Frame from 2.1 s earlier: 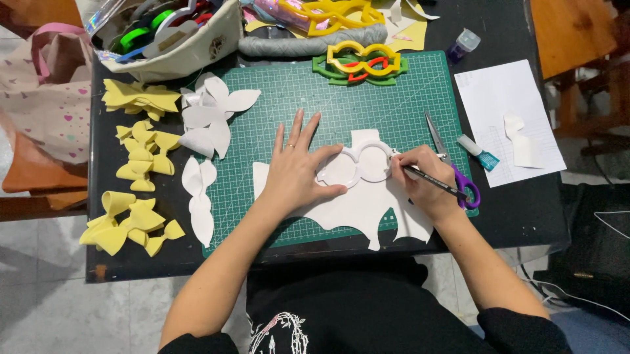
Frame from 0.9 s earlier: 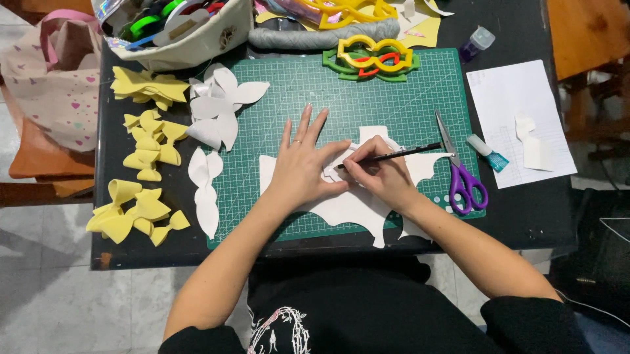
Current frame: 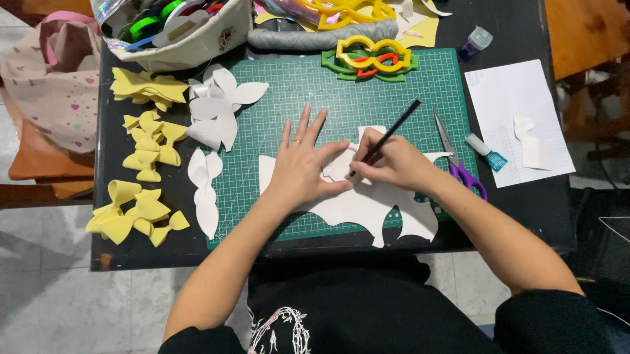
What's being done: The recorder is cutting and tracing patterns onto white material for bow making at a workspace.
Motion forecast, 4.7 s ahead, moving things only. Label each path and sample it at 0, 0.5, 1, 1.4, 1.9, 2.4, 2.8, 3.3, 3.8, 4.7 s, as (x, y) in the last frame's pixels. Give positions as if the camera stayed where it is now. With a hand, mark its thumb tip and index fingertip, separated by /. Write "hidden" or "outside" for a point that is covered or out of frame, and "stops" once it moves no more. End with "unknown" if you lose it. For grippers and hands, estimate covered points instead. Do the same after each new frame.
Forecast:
black pencil: (385, 139) (370, 110) (374, 106) (404, 104) (427, 158) (425, 162) (427, 145) (409, 107) (409, 101) (525, 68)
right hand: (352, 170)/(359, 161) (358, 152)/(362, 145) (358, 149)/(362, 142) (368, 140)/(376, 131) (382, 158)/(397, 156) (379, 161)/(392, 158) (386, 165)/(397, 157) (395, 148)/(398, 141) (394, 143)/(398, 136) (465, 97)/(478, 87)

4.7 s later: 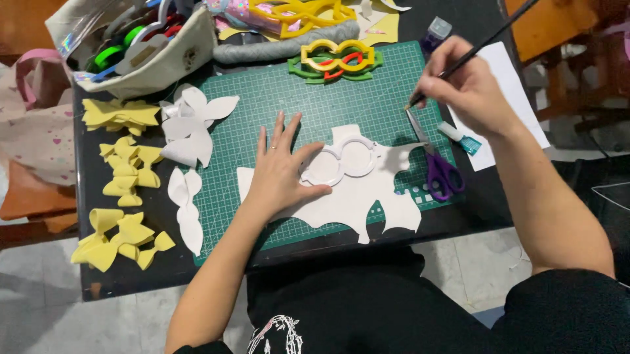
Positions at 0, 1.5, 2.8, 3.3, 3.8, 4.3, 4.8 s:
black pencil: (472, 53) (398, 179) (404, 181) (398, 183) (402, 182) (444, 165) (432, 170)
white plastic bow template: (340, 163) (332, 227) stops
left hand: (330, 191)/(322, 148) (324, 258)/(310, 208) stops
right hand: (422, 87)/(432, 77) (351, 166)/(362, 169) (358, 169)/(369, 170) (351, 170)/(362, 173) (355, 168)/(365, 171) (396, 149)/(407, 154) (386, 155)/(396, 158)

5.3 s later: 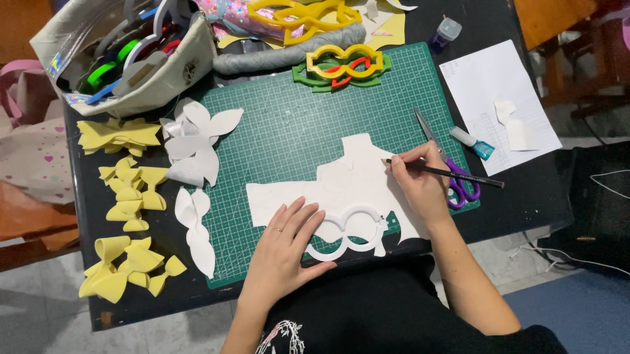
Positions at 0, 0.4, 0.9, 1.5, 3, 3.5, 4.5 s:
black pencil: (444, 173) (449, 173) (447, 173) (390, 174) (379, 179) (416, 211) (534, 222)
white plastic bow template: (344, 233) (344, 233) (344, 233) (344, 233) (344, 233) (345, 231) (357, 41)
left hand: (338, 263)/(324, 212) (337, 263)/(324, 212) (337, 262)/(323, 212) (337, 262)/(324, 211) (338, 265)/(325, 211) (336, 260)/(324, 210) (353, 60)/(330, 15)
right hand: (395, 156)/(406, 160) (399, 157)/(411, 161) (398, 157)/(409, 161) (340, 170)/(353, 170) (330, 177)/(343, 178) (376, 177)/(375, 170) (516, 198)/(487, 178)

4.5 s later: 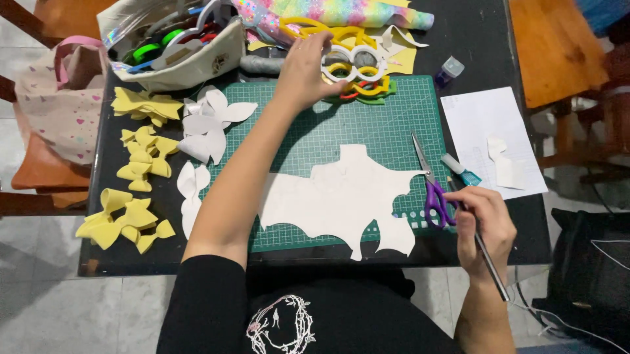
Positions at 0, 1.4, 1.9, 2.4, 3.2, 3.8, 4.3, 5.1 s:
black pencil: (478, 240) (417, 105) stops
large white sheet of bow material: (343, 200) (343, 200) (343, 200) (343, 200) (343, 200) (334, 196) (348, 178) (346, 174)
purple-handled scissors: (431, 184) (431, 184) (431, 184) (431, 184) (431, 184) (431, 184) (439, 185) (414, 179)
left hand: (348, 80)/(332, 39) (314, 144)/(291, 154) (309, 153)/(295, 169) (319, 160)/(295, 168) (285, 207)/(278, 145) (297, 206)/(287, 201) (350, 177)/(348, 171) (363, 198)/(348, 180)
right hand: (466, 216)/(448, 198) outside unknown

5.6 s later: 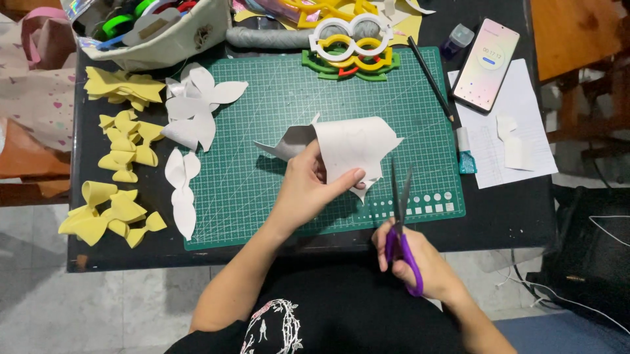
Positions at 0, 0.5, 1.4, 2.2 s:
purple-handled scissors: (399, 228) (378, 216) (377, 217) (382, 220)
left hand: (361, 176)/(349, 143) (367, 183)/(346, 162) (363, 188)/(339, 172) (371, 194)/(344, 175)
right hand: (396, 264)/(379, 252) (361, 264)/(359, 233) (359, 264)/(362, 239) (369, 269)/(373, 244)

